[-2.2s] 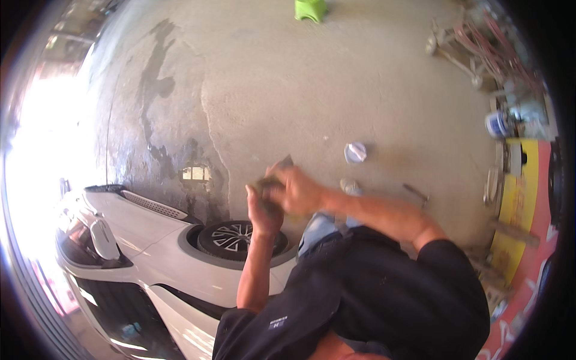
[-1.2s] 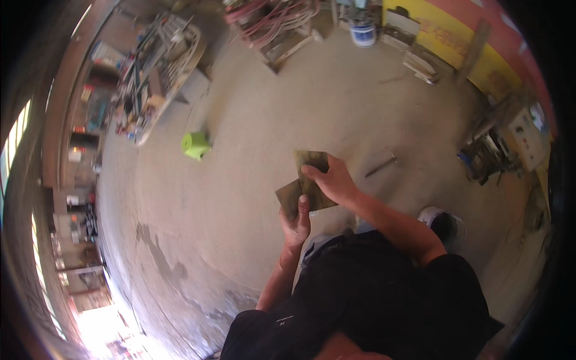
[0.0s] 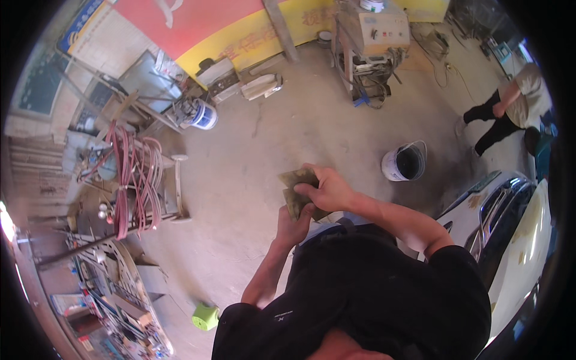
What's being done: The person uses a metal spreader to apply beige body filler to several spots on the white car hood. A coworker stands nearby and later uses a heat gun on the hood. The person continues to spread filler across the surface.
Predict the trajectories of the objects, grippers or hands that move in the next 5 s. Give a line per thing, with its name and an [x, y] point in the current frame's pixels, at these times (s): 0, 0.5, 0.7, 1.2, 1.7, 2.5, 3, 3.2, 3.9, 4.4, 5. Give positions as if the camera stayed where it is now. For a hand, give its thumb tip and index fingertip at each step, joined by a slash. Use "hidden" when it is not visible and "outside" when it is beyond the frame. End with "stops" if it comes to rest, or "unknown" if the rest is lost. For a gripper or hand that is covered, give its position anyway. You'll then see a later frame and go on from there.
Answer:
metal spreader smeared with beige filler: [292, 203] [295, 135] [294, 104] [319, 77] [313, 42] [319, 43] [337, 31] [343, 33] [358, 76] [372, 68] [363, 87]
dark metal spreader: [301, 186] [315, 129] [325, 109] [346, 58] [329, 35] [311, 40] [328, 50] [359, 60] [380, 121] [385, 119] [366, 107]
left hand: [311, 205]/[310, 201] [304, 134]/[310, 139] [303, 99]/[310, 108] [319, 67]/[308, 69] [311, 36]/[308, 40] [309, 41]/[314, 47] [322, 26]/[322, 38] [332, 28]/[337, 39] [345, 74]/[347, 80] [366, 58]/[352, 67] [361, 82]/[358, 91]
right hand: [297, 188]/[295, 180] [308, 124]/[304, 122] [309, 97]/[301, 99] [351, 52]/[344, 54] [329, 36]/[328, 31] [317, 42]/[316, 31] [332, 41]/[333, 48] [358, 59]/[355, 64] [374, 123]/[377, 124] [376, 115]/[380, 122] [371, 103]/[376, 110]

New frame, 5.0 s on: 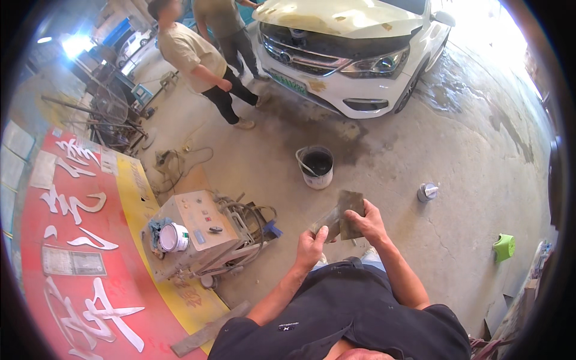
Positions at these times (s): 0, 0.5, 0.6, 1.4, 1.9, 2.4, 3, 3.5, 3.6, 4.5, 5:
metal spreader smeared with beige filler: [328, 225] [339, 226] [340, 225] [342, 218] [313, 231] [310, 226] [370, 214] [413, 203] [421, 200] [450, 170] [459, 147]
dark metal spreader: [351, 214] [354, 216] [352, 219] [360, 197] [326, 215] [330, 202] [375, 216] [428, 204] [435, 196] [458, 170] [470, 146]
left hand: [326, 228]/[331, 228] [342, 219]/[352, 210] [342, 212]/[355, 207] [334, 210]/[349, 203] [306, 220]/[319, 213] [307, 236]/[309, 213] [359, 205]/[366, 202] [416, 193]/[413, 194] [425, 193]/[424, 194] [458, 175]/[455, 168] [464, 145]/[460, 150]
right hand: [347, 211]/[348, 204] [349, 217]/[345, 206] [348, 220]/[343, 207] [351, 200]/[351, 191] [318, 212]/[317, 207] [323, 200]/[322, 194] [376, 207]/[373, 198] [430, 195]/[426, 189] [437, 192]/[434, 186] [459, 164]/[455, 161] [469, 143]/[467, 142]

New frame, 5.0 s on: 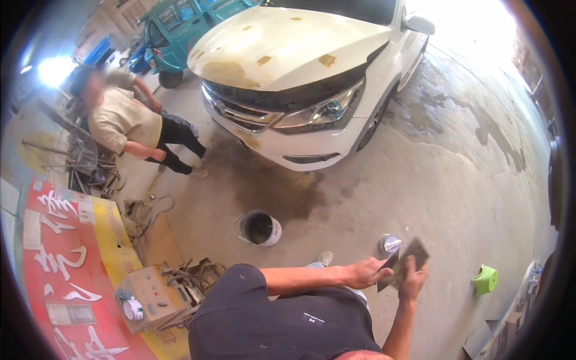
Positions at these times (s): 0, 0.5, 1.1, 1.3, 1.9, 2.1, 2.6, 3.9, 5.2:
metal spreader smeared with beige filler: [388, 271] [403, 277] [432, 253] [437, 270] [422, 255] [425, 246] [408, 246] [416, 261] [461, 281]
dark metal spreader: [410, 263] [426, 258] [445, 271] [441, 263] [435, 275] [437, 256] [425, 247] [450, 250] [464, 290]
left hand: [392, 274]/[393, 268] [415, 268]/[409, 268] [433, 261]/[430, 255] [434, 278]/[441, 265] [438, 265]/[430, 245] [429, 249]/[425, 253] [410, 239]/[412, 240] [417, 241]/[431, 254] [471, 267]/[469, 272]
right hand: [409, 260]/[410, 254] [422, 257]/[422, 250] [443, 275]/[444, 265] [441, 269]/[441, 263] [446, 271]/[439, 259] [445, 253]/[440, 245] [433, 242]/[429, 236] [454, 245]/[449, 240] [460, 287]/[465, 280]

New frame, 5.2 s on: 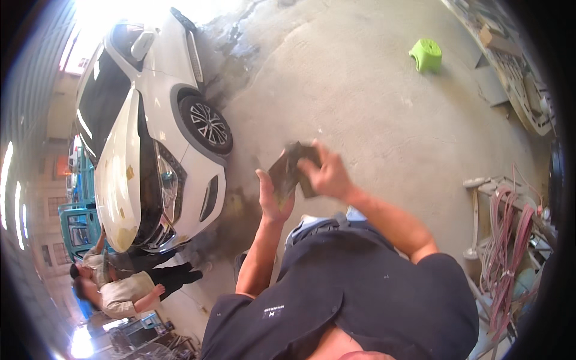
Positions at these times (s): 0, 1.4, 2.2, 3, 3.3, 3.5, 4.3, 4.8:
metal spreader smeared with beige filler: [283, 176] [226, 214] [229, 214] [215, 217] [209, 214] [216, 212] [228, 220] [230, 223]
dark metal spreader: [308, 168] [222, 230] [237, 165] [224, 208] [236, 184] [233, 201] [230, 198] [226, 205]
left hand: [254, 171]/[295, 149] [198, 224]/[226, 202] [225, 220]/[229, 207] [218, 226]/[213, 213] [208, 226]/[212, 221] [216, 220]/[212, 218] [223, 223]/[227, 216] [228, 226]/[230, 220]
right hand: [294, 179]/[293, 164] [221, 221]/[218, 211] [238, 159]/[239, 161] [232, 204]/[220, 202] [234, 179]/[234, 179] [225, 192]/[225, 189] [221, 197]/[221, 191] [220, 205]/[220, 199]

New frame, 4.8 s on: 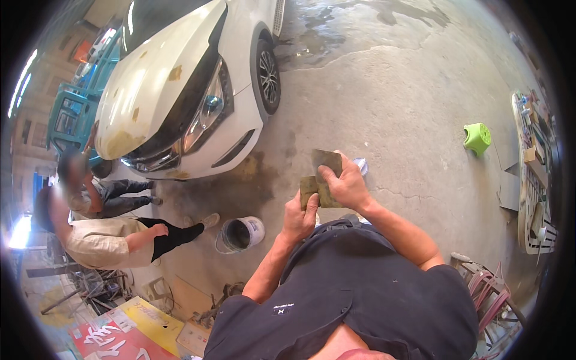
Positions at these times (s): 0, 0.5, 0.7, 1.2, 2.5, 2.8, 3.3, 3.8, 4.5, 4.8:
metal spreader smeared with beige filler: [317, 193] [308, 192] [307, 204] [302, 201] [292, 195] [290, 197] [286, 194] [284, 200] [276, 216] [273, 222]
dark metal spreader: [328, 171] [331, 171] [323, 179] [322, 178] [305, 197] [300, 191] [298, 182] [297, 187] [284, 215] [280, 218]
left hand: [317, 195]/[316, 189] [306, 196]/[311, 184] [295, 195]/[313, 182] [290, 186]/[310, 180] [279, 174]/[305, 168] [275, 175]/[304, 168] [268, 176]/[295, 167] [274, 177]/[299, 169] [265, 192]/[286, 186] [260, 203]/[283, 195]
right hand: [322, 168]/[321, 161] [321, 165]/[319, 156] [314, 174]/[313, 165] [309, 177]/[306, 168] [298, 179]/[297, 175] [290, 186]/[289, 179] [287, 182]/[284, 176] [289, 177]/[288, 174] [274, 199]/[273, 190] [270, 208]/[269, 203]

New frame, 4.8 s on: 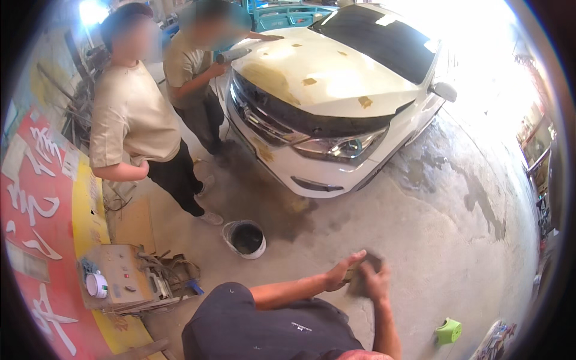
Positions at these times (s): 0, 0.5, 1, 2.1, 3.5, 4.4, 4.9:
metal spreader smeared with beige filler: [351, 272] [300, 308] [248, 305] [187, 261] [194, 267] [186, 264] [169, 263]
dark metal spreader: [364, 274] [316, 311] [258, 310] [200, 256] [202, 274] [190, 261] [176, 267]
left hand: [362, 252]/[375, 261] [317, 292]/[330, 300] [257, 288]/[281, 295] [181, 244]/[203, 252] [193, 243]/[222, 253] [190, 240]/[210, 252] [171, 233]/[202, 255]
right hand: [367, 262]/[367, 258] [318, 303]/[320, 295] [259, 300]/[263, 295] [190, 253]/[196, 249] [198, 263]/[204, 255] [188, 251]/[195, 248] [178, 258]/[184, 254]

